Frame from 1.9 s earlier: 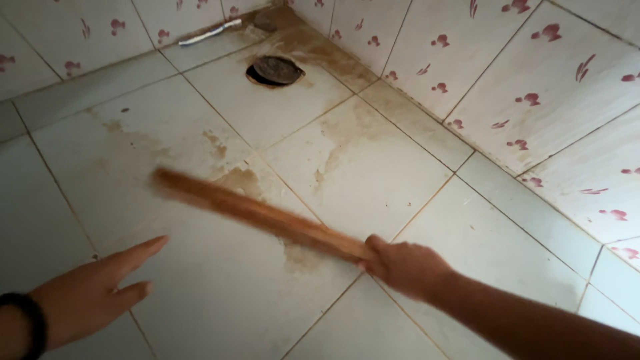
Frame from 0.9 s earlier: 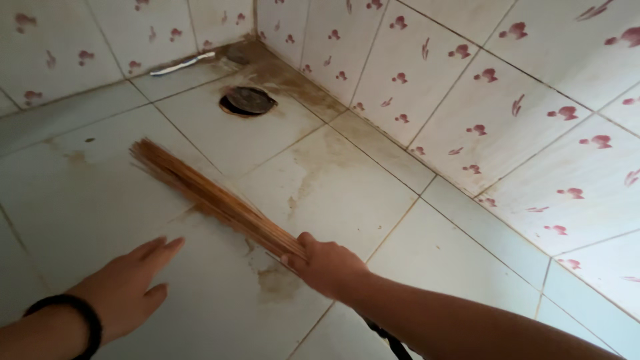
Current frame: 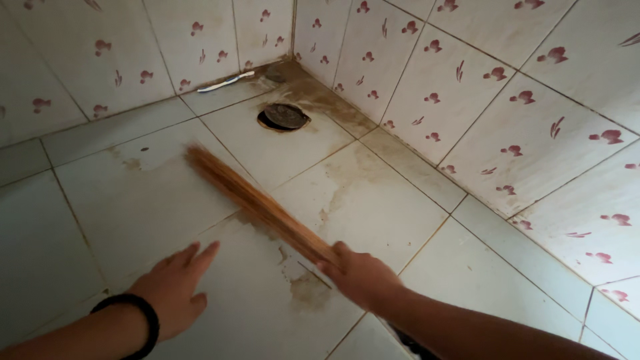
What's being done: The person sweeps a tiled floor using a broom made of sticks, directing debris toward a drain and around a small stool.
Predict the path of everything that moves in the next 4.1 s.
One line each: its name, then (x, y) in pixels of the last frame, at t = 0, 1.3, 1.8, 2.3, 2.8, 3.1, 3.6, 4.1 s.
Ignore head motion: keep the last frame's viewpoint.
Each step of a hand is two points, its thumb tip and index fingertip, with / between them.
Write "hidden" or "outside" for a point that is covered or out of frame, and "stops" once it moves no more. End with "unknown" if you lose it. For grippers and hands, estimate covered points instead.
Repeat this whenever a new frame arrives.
stick broom with black-wrapped handle: (318, 254) (144, 325) (243, 207) (86, 294) (51, 286) (62, 255) outside outside
left hand: (202, 297)/(213, 244) (110, 320)/(106, 258) (64, 276)/(71, 214) (84, 279)/(67, 223) (29, 312)/(27, 256) outside outside outside
right hand: (320, 265)/(337, 256) (159, 338)/(185, 315) (243, 217)/(263, 221) (103, 307)/(132, 285) (73, 296)/(103, 281) (59, 267)/(98, 258) outside/(49, 298) outside/(32, 331)

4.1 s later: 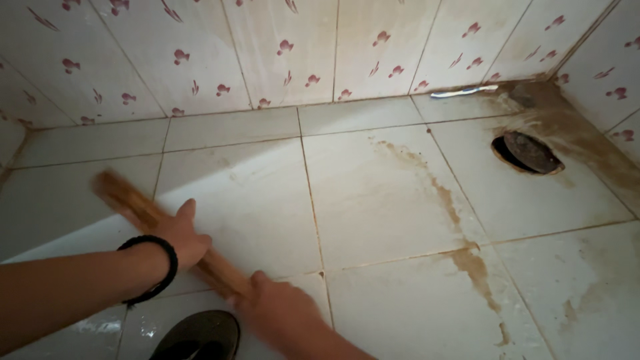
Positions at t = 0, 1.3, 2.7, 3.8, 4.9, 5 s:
stick broom with black-wrapped handle: (230, 280) (272, 247) (298, 252) (347, 246) (304, 261) (310, 256)
left hand: (205, 240)/(186, 200) (220, 267)/(207, 220) (238, 265)/(232, 220) (288, 254)/(273, 224) (297, 254)/(279, 222) (297, 254)/(280, 220)
right hand: (233, 297)/(260, 291) (266, 259)/(285, 266) (297, 257)/(318, 269) (347, 254)/(363, 268) (307, 278)/(330, 277) (314, 271)/(336, 275)

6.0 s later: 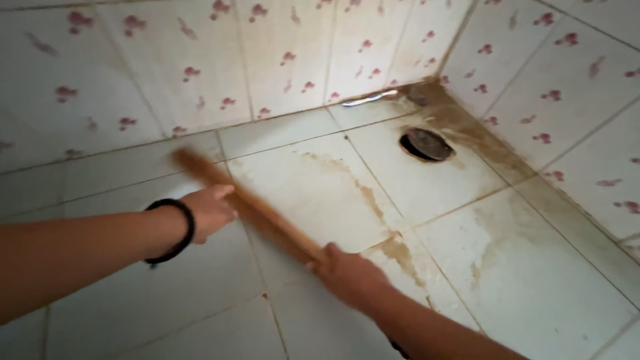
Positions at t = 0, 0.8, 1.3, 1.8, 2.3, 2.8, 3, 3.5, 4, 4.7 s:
stick broom with black-wrapped handle: (308, 250) (338, 278) (363, 261) (331, 327) (379, 290) (356, 336) (396, 329) (384, 315) (366, 193) (371, 233)
left hand: (234, 216)/(231, 193) (263, 218)/(259, 192) (303, 196)/(281, 180) (285, 219)/(277, 215) (263, 211)/(256, 209) (300, 228)/(289, 214) (313, 247)/(304, 236) (374, 245)/(358, 234) (397, 177)/(343, 113) (385, 260)/(428, 202)
right hand: (309, 264)/(332, 262) (339, 293)/(360, 293) (355, 271)/(384, 272) (329, 349)/(356, 350) (373, 300)/(398, 306) outside/(380, 357) (398, 348)/(421, 341) (380, 319)/(404, 325) (353, 208)/(366, 208) (412, 351)/(433, 293)

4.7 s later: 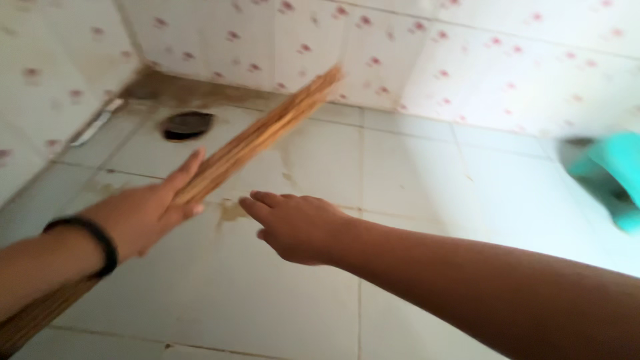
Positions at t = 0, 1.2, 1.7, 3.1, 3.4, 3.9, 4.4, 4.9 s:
stick broom with black-wrapped handle: (175, 205) (359, 300) (329, 330) outside outside (449, 322) (463, 344) (430, 291)
left hand: (200, 210)/(192, 152) (380, 324)/(389, 278) (321, 349)/(333, 305) outside/(504, 334) outside/(488, 350) (471, 330)/(458, 286) (480, 351)/(474, 310) (449, 293)/(431, 254)
right hand: (261, 237)/(245, 199) outside outside outside outside outside outside outside

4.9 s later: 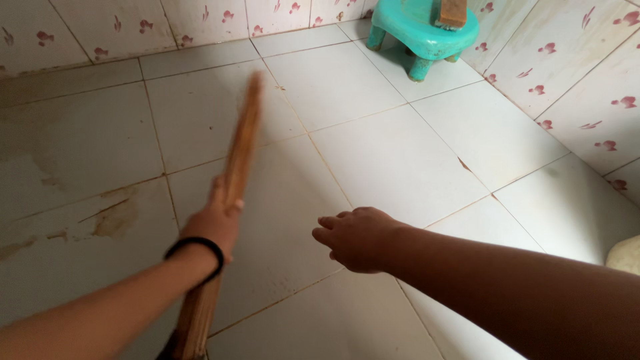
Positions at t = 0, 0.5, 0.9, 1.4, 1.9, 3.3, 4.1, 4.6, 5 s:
stick broom with black-wrapped handle: (225, 210) (199, 225) (209, 209) (199, 211) (298, 149) (369, 149) (310, 147) (256, 159) (284, 158)
left hand: (238, 202)/(215, 174) (206, 225)/(189, 196) (228, 201)/(213, 188) (217, 201)/(196, 182) (286, 108)/(280, 120) (272, 149)/(271, 159) (317, 168)/(298, 138) (271, 164)/(236, 153) (299, 162)/(269, 141)
right hand: (335, 258)/(323, 234) (337, 258)/(328, 237) (336, 256)/(327, 235) (321, 243)/(319, 222) (301, 150)/(300, 164) (356, 144)/(370, 157) (306, 134)/(317, 136) (285, 148)/(288, 139) (294, 142)/(289, 128)

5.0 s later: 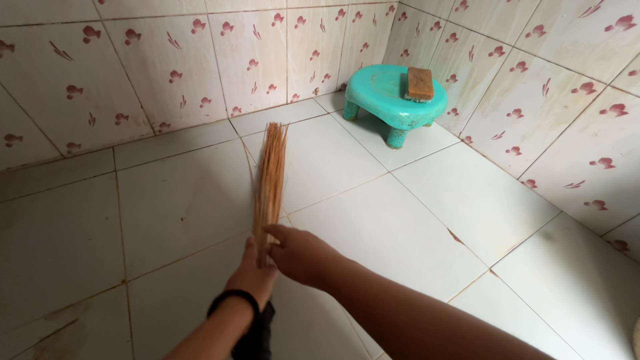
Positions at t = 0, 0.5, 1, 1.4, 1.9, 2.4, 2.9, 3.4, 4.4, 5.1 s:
stick broom with black-wrapped handle: (264, 255) (155, 301) (196, 288) (115, 300) (69, 339) outside outside outside outside outside
left hand: (279, 261)/(249, 236) (167, 308)/(129, 289) (202, 301)/(182, 265) (122, 314)/(96, 286) (82, 357)/(58, 298) outside/(110, 339) outside/(19, 342) outside/(124, 343) outside outside
right hand: (271, 248)/(268, 228) (230, 280)/(231, 261) (187, 318)/(190, 285) (190, 324)/(195, 290) (174, 344)/(179, 305) outside/(181, 327) outside/(195, 324) outside/(194, 333) outside/(218, 341) outside/(227, 338)

